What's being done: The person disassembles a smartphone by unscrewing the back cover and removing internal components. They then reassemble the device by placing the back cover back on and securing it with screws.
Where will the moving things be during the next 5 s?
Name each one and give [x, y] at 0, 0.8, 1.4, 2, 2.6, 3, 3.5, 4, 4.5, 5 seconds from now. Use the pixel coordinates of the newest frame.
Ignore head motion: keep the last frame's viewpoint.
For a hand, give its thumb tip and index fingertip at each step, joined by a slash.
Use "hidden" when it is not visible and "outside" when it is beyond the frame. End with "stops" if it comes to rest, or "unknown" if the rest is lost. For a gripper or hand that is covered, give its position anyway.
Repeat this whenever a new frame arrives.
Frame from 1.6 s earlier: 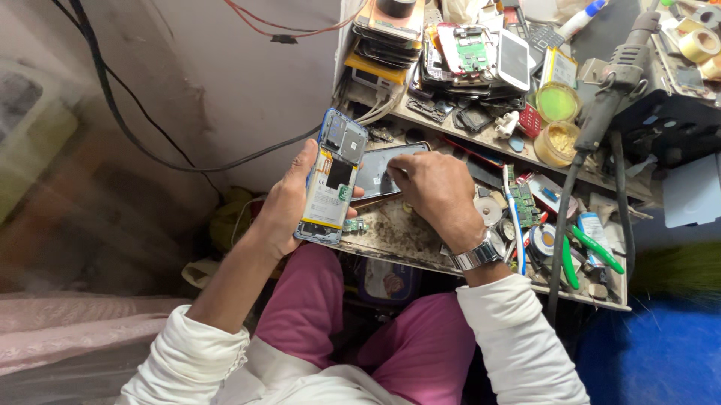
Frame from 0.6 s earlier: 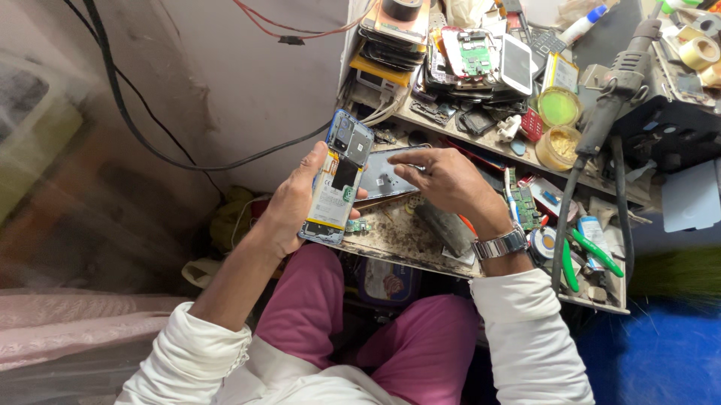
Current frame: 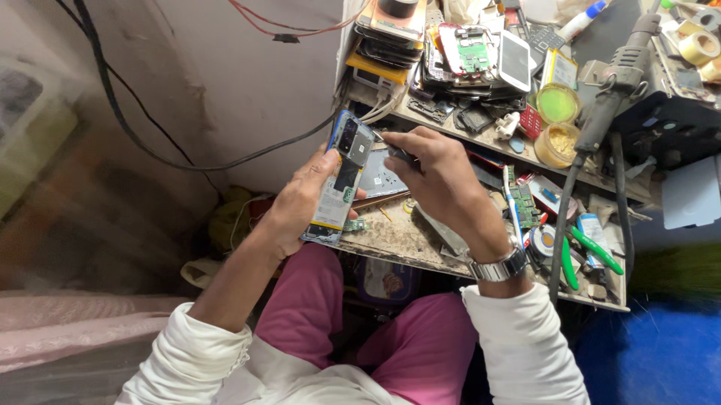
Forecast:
blue smartphone without back cover: [339, 179] [346, 179] [355, 172] [382, 161] [358, 177] [381, 159] [380, 161] [380, 166] [394, 167] [393, 165]
small silver screwdriver: [397, 152] [398, 149] [409, 149] [433, 154] [439, 180] [462, 174] [438, 156] [442, 158] [446, 159] [450, 161]
left hand: [328, 151]/[352, 147] [346, 158]/[355, 138] [360, 171]/[360, 134] [375, 187]/[383, 125] [367, 181]/[390, 136] [373, 173]/[392, 120] [370, 182]/[401, 136] [364, 185]/[398, 142] [380, 181]/[405, 136] [377, 179]/[402, 131]
right hand: [387, 165]/[385, 139] [377, 154]/[377, 134] [389, 147]/[393, 132] [408, 148]/[412, 140] [423, 168]/[418, 150] [431, 166]/[428, 159] [427, 165]/[431, 144] [429, 163]/[427, 149] [442, 167]/[440, 149] [436, 167]/[434, 154]

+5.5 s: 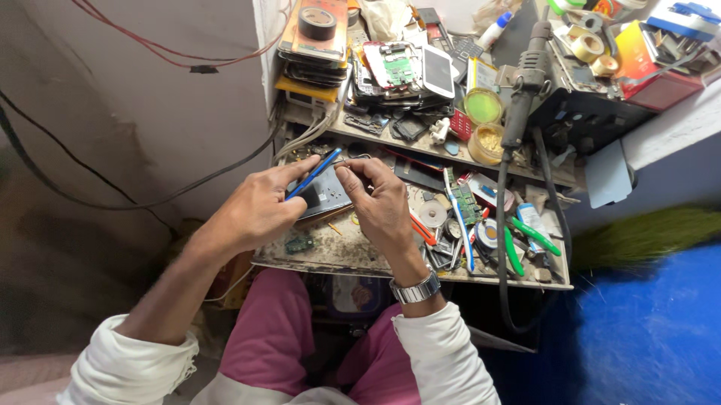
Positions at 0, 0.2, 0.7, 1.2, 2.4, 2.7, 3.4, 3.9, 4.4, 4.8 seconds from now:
blue smartphone without back cover: [306, 180] [305, 180] [312, 188] [310, 191] [335, 189] [328, 198] [325, 204] [346, 225] [335, 237] [333, 241]
small silver screwdriver: [360, 178] [361, 176] [359, 184] [401, 184] [420, 206] [425, 212] stops
thin SIM ejector pin: hidden hidden hidden hidden hidden hidden [563, 93] [366, 205] [343, 210] [340, 213]
left hand: [294, 200]/[312, 151] [292, 201]/[311, 151] [303, 206]/[315, 154] [296, 211]/[311, 154] [337, 168]/[346, 141] [330, 176]/[338, 150] [323, 182]/[322, 144] [349, 212]/[359, 207] [337, 216]/[349, 224] [335, 222]/[344, 224]
right hand: [339, 172]/[341, 167] [332, 171]/[338, 162] [337, 169]/[340, 169] [401, 192]/[402, 170] [424, 195]/[422, 183] [600, 102]/[610, 89] [573, 94]/[578, 100] [372, 204]/[373, 207] [346, 220]/[346, 212] [344, 225]/[342, 214]

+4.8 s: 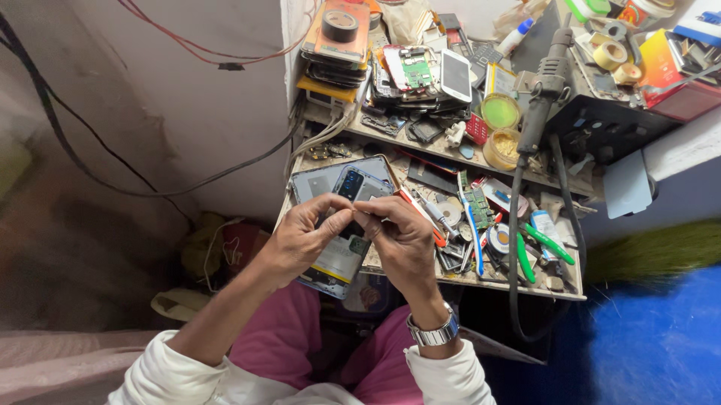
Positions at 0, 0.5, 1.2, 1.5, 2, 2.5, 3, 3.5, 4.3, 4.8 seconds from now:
blue smartphone without back cover: [346, 233] [343, 233] [341, 235] [339, 238] [342, 236] [345, 223] [352, 225] [350, 228] [343, 213] [318, 213]
thin SIM ejector pin: [354, 206] [351, 209] [355, 215] [358, 220] [368, 213] [404, 220] [392, 203] [391, 203] [409, 202] hidden
left hand: [349, 214]/[357, 217] [344, 212]/[351, 215] [347, 218]/[357, 223] [351, 222]/[358, 230] [348, 218]/[357, 223] [344, 198]/[347, 192] [350, 202]/[354, 196] [347, 205]/[351, 197] [340, 197]/[336, 182] [316, 195]/[311, 180]
right hand: [357, 218]/[355, 207] [350, 222]/[352, 209] [352, 225]/[355, 214] [352, 232]/[355, 221] [373, 219]/[371, 212] [425, 217]/[417, 210] [410, 202]/[404, 197] [402, 201]/[397, 196] [419, 198]/[419, 193] [632, 104]/[631, 104]

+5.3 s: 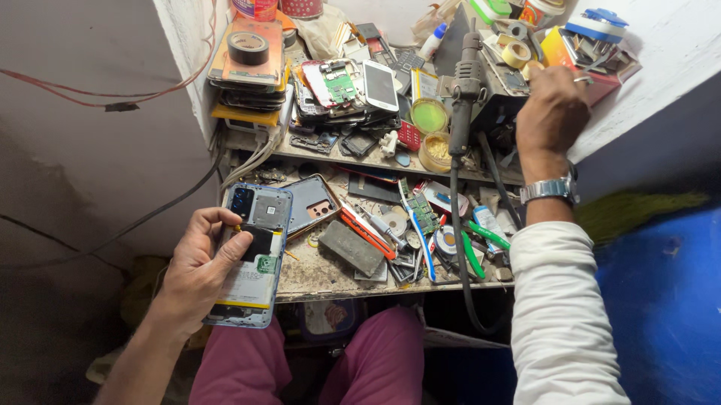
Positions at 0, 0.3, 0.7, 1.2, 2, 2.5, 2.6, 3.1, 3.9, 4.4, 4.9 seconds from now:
blue smartphone without back cover: [250, 255] [264, 253] [265, 257] [250, 244] [251, 242] [253, 242] [253, 240] [254, 237] [251, 236] [242, 235] [243, 234]
thin SIM ejector pin: hidden hidden [304, 225] [292, 210] [292, 210] [294, 211] [294, 209] [291, 205] hidden hidden hidden
left hand: [244, 236]/[239, 221] [259, 237]/[254, 222] [264, 244]/[253, 229] [250, 230]/[240, 216] [253, 228]/[239, 213] [255, 230]/[240, 214] [255, 228]/[241, 212] [251, 224]/[236, 205] [245, 223]/[226, 184] [237, 221]/[211, 175] [238, 224]/[211, 176]
right hand: [543, 77]/[533, 74] [418, 164]/[414, 156] [314, 220]/[304, 221] [295, 201]/[291, 212] [294, 205]/[290, 211] [295, 206]/[292, 214] [295, 206]/[292, 214] [296, 202]/[297, 188] [295, 197]/[299, 187] [293, 199]/[288, 186] [290, 198]/[282, 200]

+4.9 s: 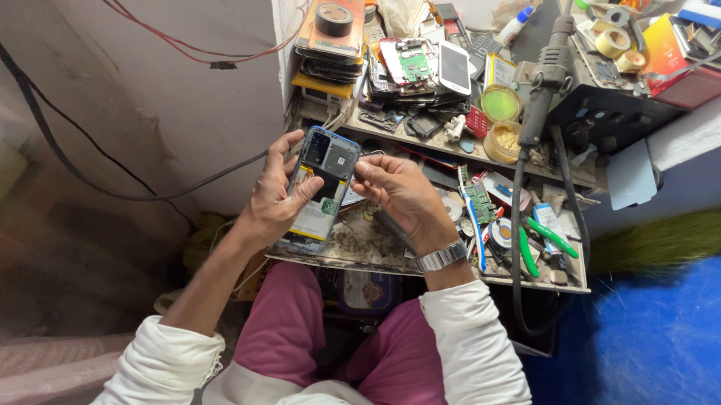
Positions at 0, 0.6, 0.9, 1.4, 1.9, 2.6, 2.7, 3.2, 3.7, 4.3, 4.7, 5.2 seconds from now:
blue smartphone without back cover: [321, 190] [325, 156] [328, 154] [329, 167] [330, 172] [301, 176] [300, 177] [300, 185] [321, 191] [357, 175] [353, 182] [347, 179]
SIM card tray: [359, 168] hidden hidden hidden [375, 179] [363, 179] [361, 179] [353, 179] [357, 186] stops
left hand: [320, 180]/[299, 133] [322, 166]/[310, 124] [318, 158]/[320, 139] [312, 166]/[315, 154] [318, 184]/[321, 171] [284, 189]/[284, 192] [283, 190]/[283, 194] [287, 197]/[283, 202] [313, 206]/[309, 210] [368, 181]/[322, 145] [377, 188]/[351, 156] [378, 194]/[317, 142]
right hand: [365, 163]/[357, 165] [370, 154]/[363, 148] [366, 163]/[365, 152] [372, 169]/[368, 159] [379, 182]/[379, 176] [361, 176]/[359, 169] [355, 173]/[355, 168] [361, 180]/[359, 166] [378, 214]/[354, 206] [363, 221]/[366, 200] [371, 241]/[366, 211] [369, 238]/[364, 214]

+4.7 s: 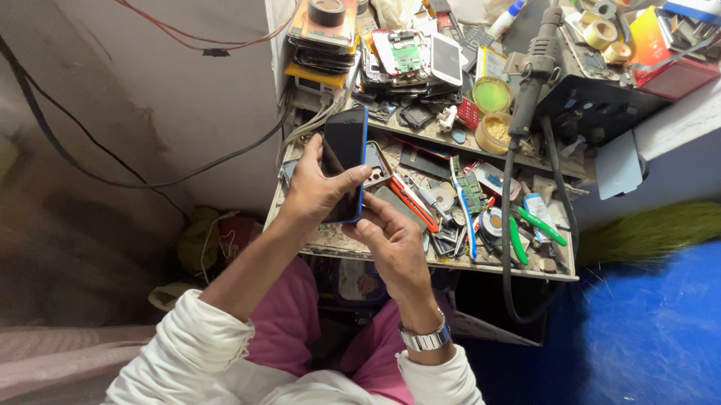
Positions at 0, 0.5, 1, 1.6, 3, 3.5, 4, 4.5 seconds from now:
blue smartphone without back cover: [344, 164] [338, 162] [343, 159] [321, 153] [347, 160] [347, 163] [359, 165] [363, 165]
left hand: [367, 169]/[342, 140] [368, 176]/[309, 126] [370, 175]/[317, 120] [339, 156]/[317, 120] [366, 163]/[352, 132] [367, 164]/[351, 133] [380, 166]/[364, 138] [384, 168]/[367, 137]
right hand: [361, 222]/[357, 193] [360, 220]/[355, 197] [377, 212]/[369, 194] [493, 206]/[497, 200] [446, 238]/[457, 235] [502, 232]/[512, 232] [537, 241]/[546, 235] [555, 240]/[560, 235]

